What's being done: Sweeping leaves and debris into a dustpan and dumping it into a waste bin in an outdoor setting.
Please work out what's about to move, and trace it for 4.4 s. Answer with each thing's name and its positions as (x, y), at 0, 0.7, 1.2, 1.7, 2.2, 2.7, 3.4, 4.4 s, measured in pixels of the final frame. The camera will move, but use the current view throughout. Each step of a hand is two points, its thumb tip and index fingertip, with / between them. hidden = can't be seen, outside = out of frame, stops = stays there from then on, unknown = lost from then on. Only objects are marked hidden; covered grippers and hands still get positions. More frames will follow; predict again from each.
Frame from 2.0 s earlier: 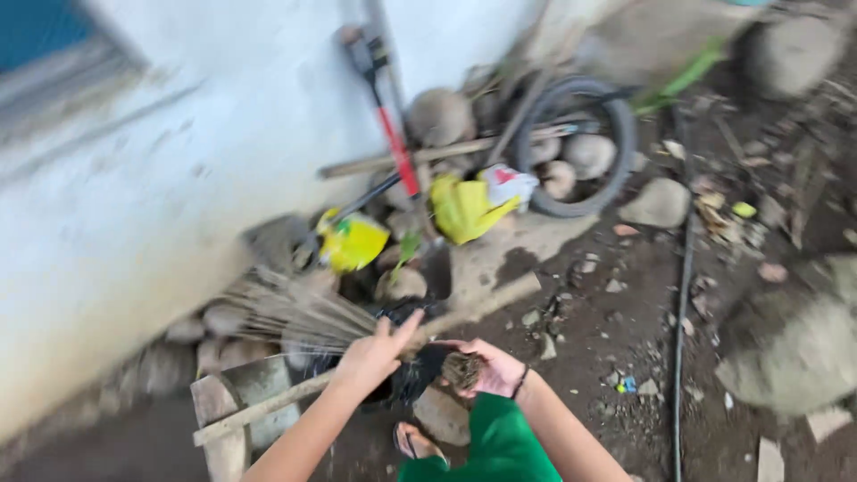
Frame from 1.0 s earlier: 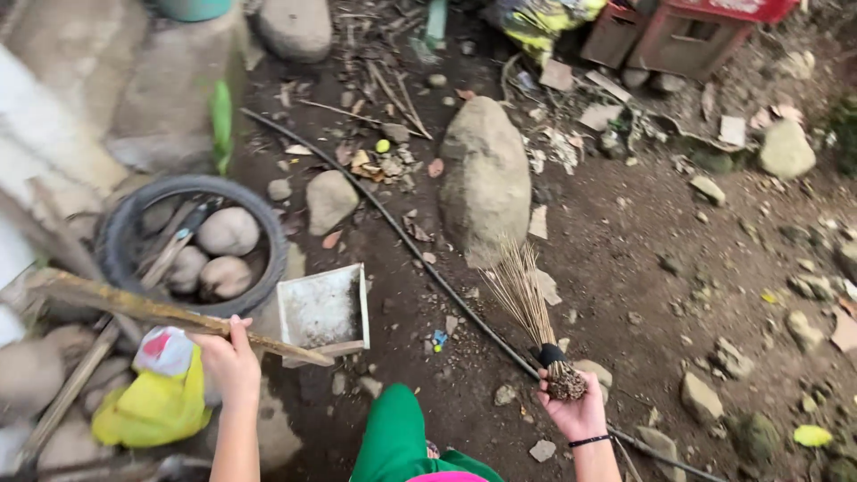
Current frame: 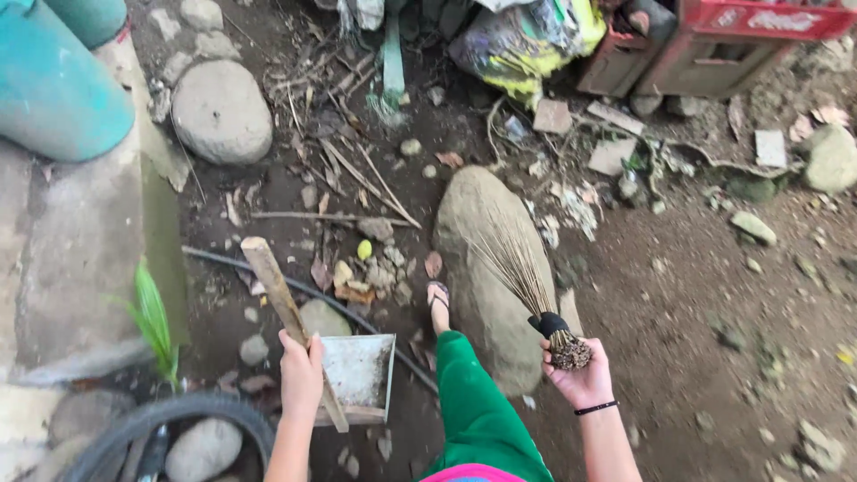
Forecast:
stick broom with black binding: (533, 297) (406, 35) outside outside outside outside outside outside
metal dustpan with long wooden handle: (345, 375) (307, 119) (261, 23) outside outside outside outside outside
left hand: (316, 335)/(288, 327) (273, 81)/(250, 81) outside outside outside outside outside outside
right hand: (582, 336)/(552, 334) (460, 58)/(440, 68) outside outside outside outside outside outside

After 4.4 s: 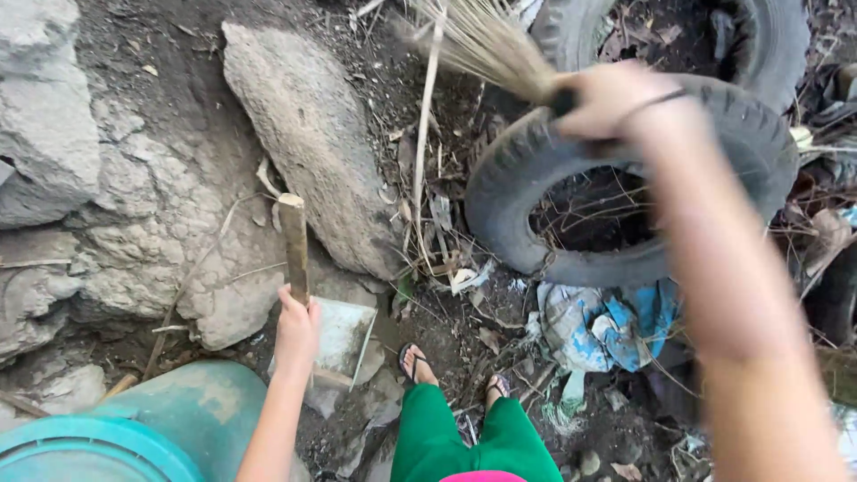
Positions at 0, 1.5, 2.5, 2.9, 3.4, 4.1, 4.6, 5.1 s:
stick broom with black binding: (509, 60) (557, 305) (541, 312) (551, 171) (507, 249) (553, 275) (520, 321) (475, 328)
metal dustpan with long wooden handle: (335, 339) (370, 368) (361, 379) (358, 355) (338, 389) (354, 371) (372, 390) (418, 475)
left hand: (313, 298)/(293, 288) (345, 322)/(324, 309) (334, 329)/(315, 317) (331, 330)/(310, 318) (304, 366)/(281, 359) (327, 340)/(308, 330) (337, 373)/(311, 366) (383, 472)/(354, 477)
right hand: (567, 132)/(549, 101) (630, 353)/(593, 322) (626, 365)/(601, 341) (655, 246)/(621, 184) (568, 279)/(552, 260) (632, 295)/(591, 272) (583, 377)/(550, 334) (526, 375)/(504, 330)

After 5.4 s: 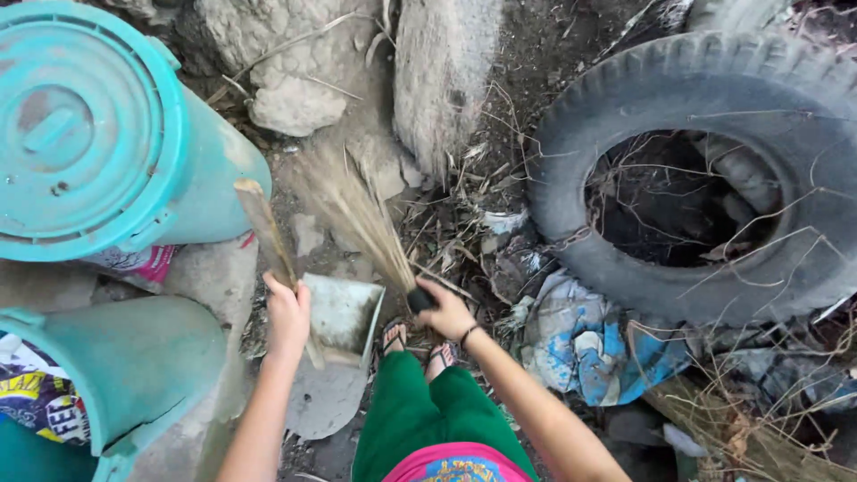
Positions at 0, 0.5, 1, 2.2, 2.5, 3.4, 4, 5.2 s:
stick broom with black binding: (379, 244) (465, 251) (532, 338) (532, 415) (507, 342) (558, 391) (504, 383) (431, 270)
metal dustpan with long wooden handle: (336, 317) (335, 315) (357, 295) (379, 310) (394, 321) (392, 355) (403, 461) (344, 420)
left hand: (302, 281)/(269, 270) (317, 290)/(294, 273) (361, 274)/(353, 255) (379, 290)/(372, 271) (391, 303)/(387, 282) (380, 344)/(362, 323) (383, 444)/(364, 431) (332, 432)/(309, 427)
right hand: (419, 319)/(419, 276) (491, 337)/(489, 295) (570, 432)/(574, 388) outside/(557, 466) (503, 417)/(514, 395) (587, 476)/(585, 453) (543, 475)/(538, 436) (452, 327)/(455, 298)

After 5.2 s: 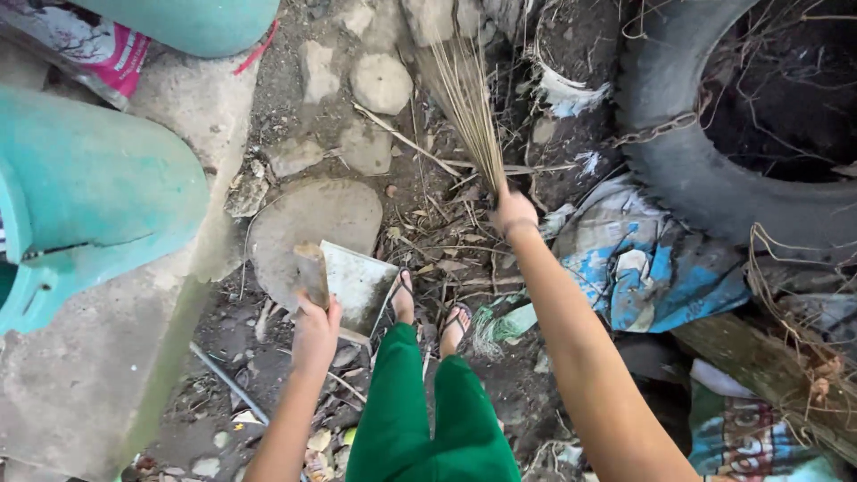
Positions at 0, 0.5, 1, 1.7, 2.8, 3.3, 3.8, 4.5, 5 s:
stick broom with black binding: (479, 134) (527, 208) (532, 237) (538, 133) (541, 242) (531, 288) (522, 308) (529, 302) (522, 324)
metal dustpan with long wooden handle: (349, 288) (347, 271) (348, 262) (349, 271) (360, 316) (384, 367) (388, 407) (389, 410) (402, 411)
left hand: (334, 298)/(306, 289) (339, 277)/(322, 263) (336, 275)/(318, 259) (341, 275)/(323, 260) (366, 297)/(349, 279) (370, 348)/(350, 335) (371, 392)/(351, 380) (376, 428)/(348, 421) (396, 431)/(391, 428)
right hand: (492, 210)/(501, 176) (581, 288)/(576, 255) (614, 280)/(595, 250) (571, 205)/(571, 184) (586, 305)/(573, 275) (584, 343)/(573, 316) (551, 368)/(545, 347) (553, 370)/(558, 344) (556, 383)/(553, 358)

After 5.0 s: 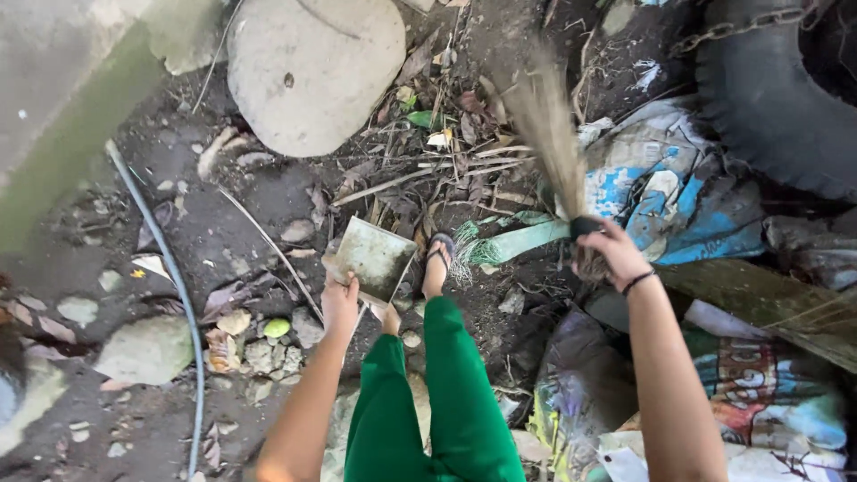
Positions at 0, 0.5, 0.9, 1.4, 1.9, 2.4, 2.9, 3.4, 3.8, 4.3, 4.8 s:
stick broom with black binding: (562, 167) (477, 173) (412, 278) (551, 173) (438, 265) (527, 158) (464, 249) (451, 140) (424, 260) (488, 203) (399, 309)
metal dustpan with long wooden handle: (371, 261) (372, 230) (373, 233) (358, 239) (359, 242) (359, 259) (359, 257) (359, 258) (361, 254) (354, 273) (343, 285)
left hand: (357, 279)/(351, 278) (357, 270)/(350, 266) (366, 275)/(361, 273) (352, 281)/(341, 278) (372, 296)/(360, 275) (364, 304)/(355, 293) (376, 293)/(370, 282) (369, 295)/(362, 287) (371, 297)/(366, 284) (371, 303)/(360, 298) (342, 306)/(337, 303)
right hand: (583, 241)/(582, 221) (487, 250)/(487, 235) (461, 347)/(459, 309) (545, 239)/(543, 244) (478, 342)/(477, 326) (517, 238)/(525, 229) (544, 310)/(537, 272) (452, 215)/(466, 200) (486, 329)/(488, 314) (490, 287)/(510, 267) (433, 383)/(443, 375)

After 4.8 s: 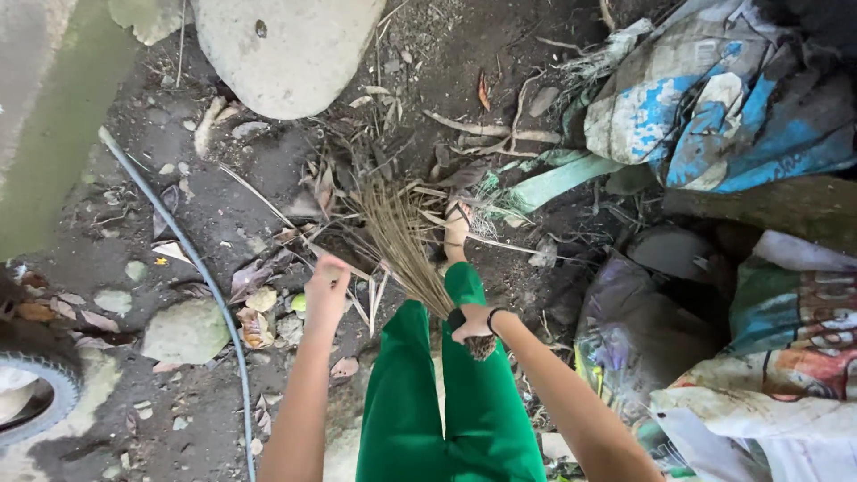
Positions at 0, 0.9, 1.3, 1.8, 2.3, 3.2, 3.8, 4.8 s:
stick broom with black binding: (415, 268) (409, 234) (421, 278) (465, 231) (441, 294) (411, 327) (468, 209) (426, 305)
metal dustpan with long wooden handle: (345, 246) (331, 251) (334, 268) (340, 270) (342, 284) (348, 306) (345, 307) (339, 336)
left hand: (348, 269)/(342, 267) (344, 283)/(336, 279) (335, 292)/(329, 292) (363, 316)/(356, 305) (356, 330)/(348, 329) (370, 329)/(357, 332) (370, 338)/(361, 343) (363, 367)/(363, 373)
right hand: (459, 343)/(469, 334) (448, 308)/(449, 296) (489, 353)/(490, 326) (510, 305)/(525, 289) (523, 357)/(517, 327) (480, 391)/(480, 362) (532, 285)/(534, 253) (512, 392)/(510, 338)

